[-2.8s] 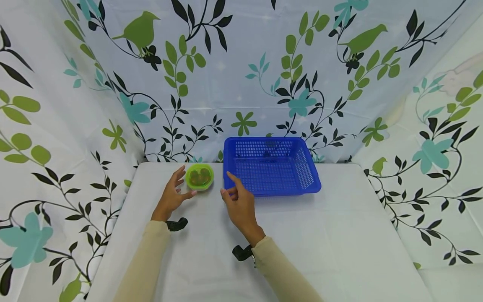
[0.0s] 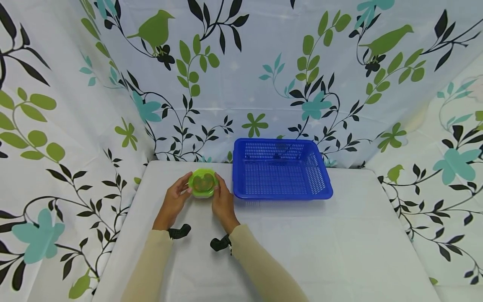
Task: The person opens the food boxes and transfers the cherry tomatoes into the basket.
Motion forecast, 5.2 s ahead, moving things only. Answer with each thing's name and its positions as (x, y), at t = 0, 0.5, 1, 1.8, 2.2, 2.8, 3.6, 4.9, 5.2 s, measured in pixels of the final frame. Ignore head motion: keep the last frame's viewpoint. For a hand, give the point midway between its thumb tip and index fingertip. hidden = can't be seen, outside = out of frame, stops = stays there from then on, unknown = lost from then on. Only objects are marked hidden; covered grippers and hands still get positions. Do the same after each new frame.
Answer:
clear plastic food box: (203, 186) (206, 201) (225, 216) (249, 228) (255, 230) (259, 233) stops
green plastic lid: (203, 182) (206, 197) (225, 212) (249, 223) (255, 226) (259, 229) stops
left hand: (189, 180) (191, 195) (209, 210) (234, 220) (239, 223) stops
right hand: (213, 179) (216, 194) (234, 210) (259, 221) (264, 223) (268, 226) (271, 225) (267, 237) (267, 238)

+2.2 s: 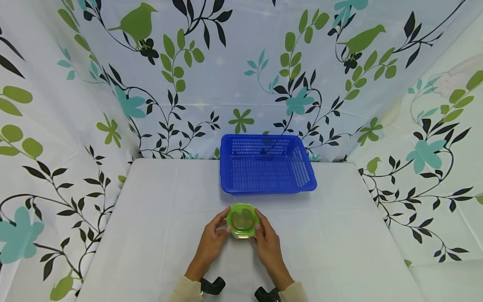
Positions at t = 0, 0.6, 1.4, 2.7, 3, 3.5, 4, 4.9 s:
green plastic lid: (242, 220) (247, 222) (248, 222) (247, 222) (248, 222) (248, 223) (249, 221) (265, 218)
right hand: (252, 216) (256, 219) (259, 219) (255, 230) (255, 230) (253, 231) (255, 230) (272, 226)

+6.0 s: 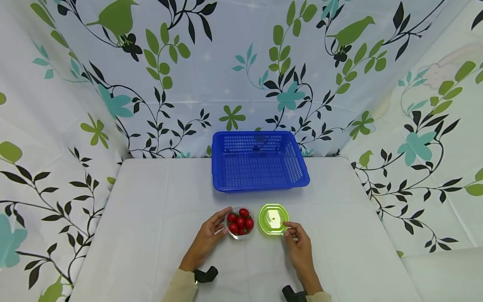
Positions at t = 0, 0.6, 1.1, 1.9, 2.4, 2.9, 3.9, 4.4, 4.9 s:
red cherry tomato: (249, 223) (249, 223) (249, 223) (249, 223) (249, 223) (249, 223) (249, 223) (250, 221) (251, 210)
right hand: (280, 227) (278, 228) (281, 229) (271, 223) (252, 217) (245, 215) (246, 216) (248, 213) (250, 203)

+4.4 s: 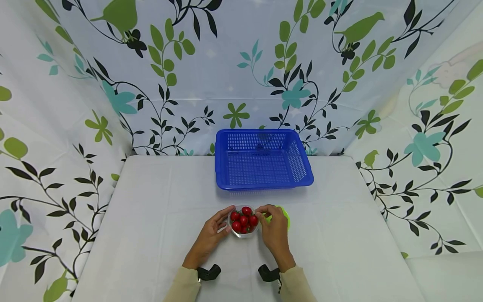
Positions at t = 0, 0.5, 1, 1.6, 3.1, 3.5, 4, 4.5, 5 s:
red cherry tomato: (254, 220) (254, 209) (258, 193) (259, 176) (248, 164) (247, 163) (247, 166) (246, 168) (242, 158)
right hand: (252, 212) (254, 202) (258, 187) (260, 170) (248, 158) (247, 159) (248, 162) (247, 163) (248, 157)

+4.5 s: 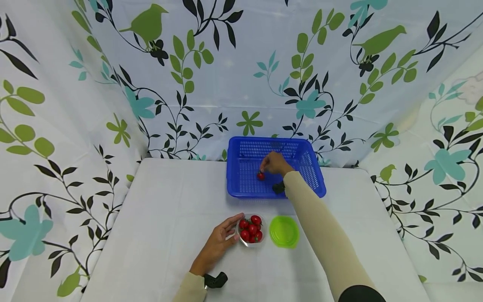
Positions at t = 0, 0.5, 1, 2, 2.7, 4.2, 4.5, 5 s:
red cherry tomato: (260, 176) (256, 164) stops
red cherry tomato: (253, 229) (253, 229) (253, 229) (253, 229) (253, 229) (254, 228) (255, 224) (259, 211)
right hand: (258, 170) (259, 164) (264, 166) (255, 211) (247, 222) (249, 220) (252, 218) (255, 206)

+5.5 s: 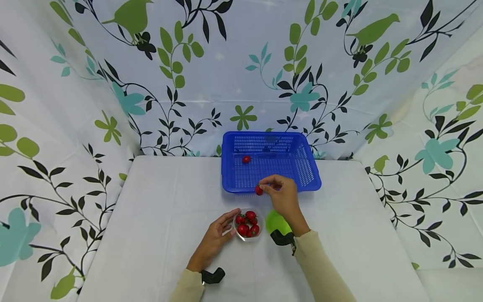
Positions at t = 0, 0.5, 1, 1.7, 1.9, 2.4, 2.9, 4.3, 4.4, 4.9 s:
red cherry tomato: (259, 190) (259, 182) (260, 176) (258, 169) (257, 167) (255, 164) (252, 163) (249, 169) stops
right hand: (256, 184) (256, 177) (257, 169) (256, 163) (255, 161) (252, 157) (249, 158) (249, 160) (250, 157) (252, 154)

